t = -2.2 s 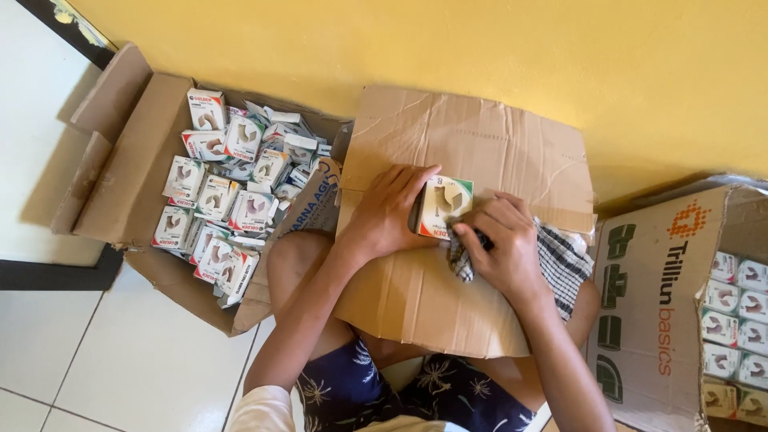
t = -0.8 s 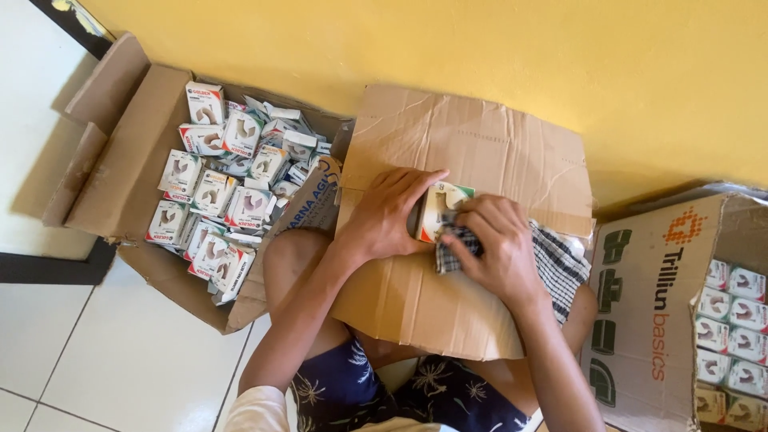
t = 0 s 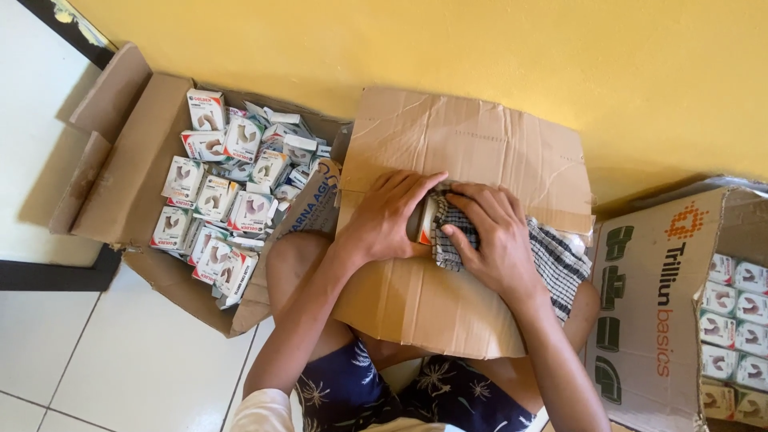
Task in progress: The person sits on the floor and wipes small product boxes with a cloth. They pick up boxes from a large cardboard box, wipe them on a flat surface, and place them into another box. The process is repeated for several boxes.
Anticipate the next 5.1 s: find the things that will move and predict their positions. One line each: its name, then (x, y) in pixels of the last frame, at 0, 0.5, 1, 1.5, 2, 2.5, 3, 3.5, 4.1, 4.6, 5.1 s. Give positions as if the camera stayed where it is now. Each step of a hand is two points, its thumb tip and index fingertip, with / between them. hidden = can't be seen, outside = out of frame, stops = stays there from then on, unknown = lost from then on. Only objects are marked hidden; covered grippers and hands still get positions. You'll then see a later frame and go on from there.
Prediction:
right hand: (442, 225)/(449, 203) (451, 224)/(458, 227) (445, 229)/(447, 229) (445, 222)/(449, 205) (459, 223)/(467, 231) (452, 217)/(453, 216) (474, 205)/(465, 209) (460, 214)/(459, 212) (474, 228)/(456, 213) (442, 236)/(447, 223) (451, 257)/(453, 244)

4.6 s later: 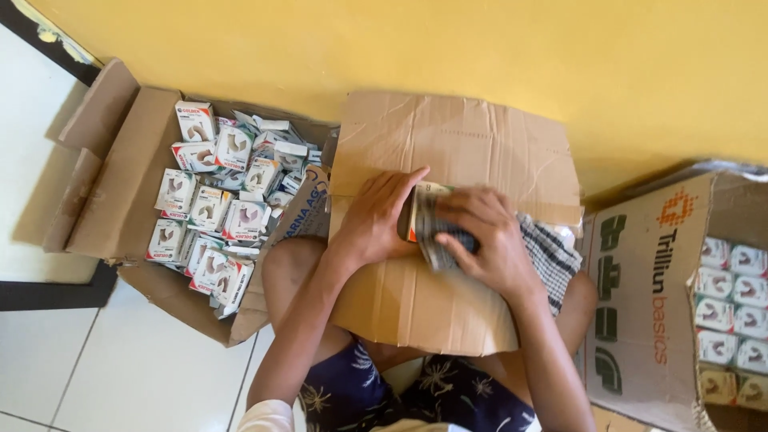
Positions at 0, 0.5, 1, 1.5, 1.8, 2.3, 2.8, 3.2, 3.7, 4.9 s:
black and white checkered cloth: (514, 247) (517, 256) (502, 248) (495, 251) (500, 251) (511, 255) (500, 252) (511, 257) (510, 255) (516, 256)
left hand: (426, 248)/(427, 171) (422, 246)/(424, 170) (398, 223)/(418, 167) (393, 217)/(416, 159) (412, 222)/(416, 162) (417, 237)/(419, 170) (413, 236)/(420, 172) (410, 240)/(419, 170) (420, 242)/(417, 168) (425, 244)/(418, 170)
right hand: (432, 235)/(437, 222) (442, 256)/(444, 243) (396, 267)/(398, 211) (404, 249)/(406, 222) (409, 242)/(416, 219) (416, 252)/(426, 243) (418, 238)/(419, 229) (427, 237)/(435, 242) (427, 238)/(434, 244) (454, 226)/(443, 227)

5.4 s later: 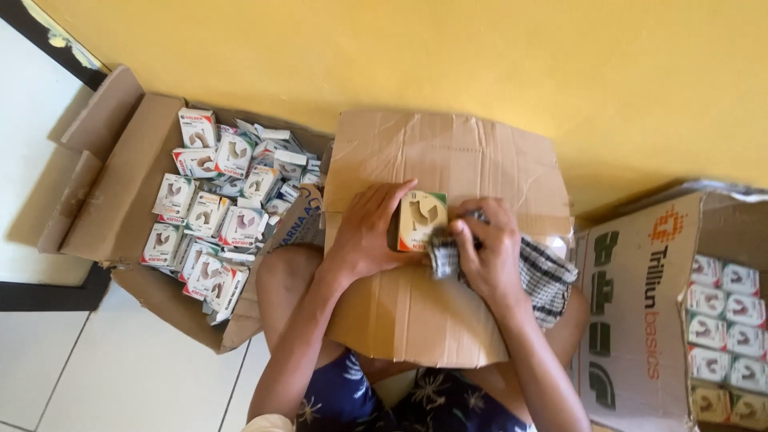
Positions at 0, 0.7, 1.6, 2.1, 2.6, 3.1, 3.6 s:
black and white checkered cloth: (514, 264) (505, 250) (509, 253) (508, 251) (500, 249) (494, 252) (489, 259)
left hand: (427, 260)/(415, 179) (422, 265)/(420, 183) (430, 271)/(420, 184) (427, 273)/(420, 179) (427, 278)/(420, 181) (419, 267)/(415, 180) (412, 239)/(413, 181)
right hand: (454, 221)/(453, 238) (439, 219)/(442, 196) (444, 229)/(441, 214) (444, 220)/(440, 212) (429, 236)/(419, 219) (425, 241)/(411, 220) (416, 279)/(404, 248)

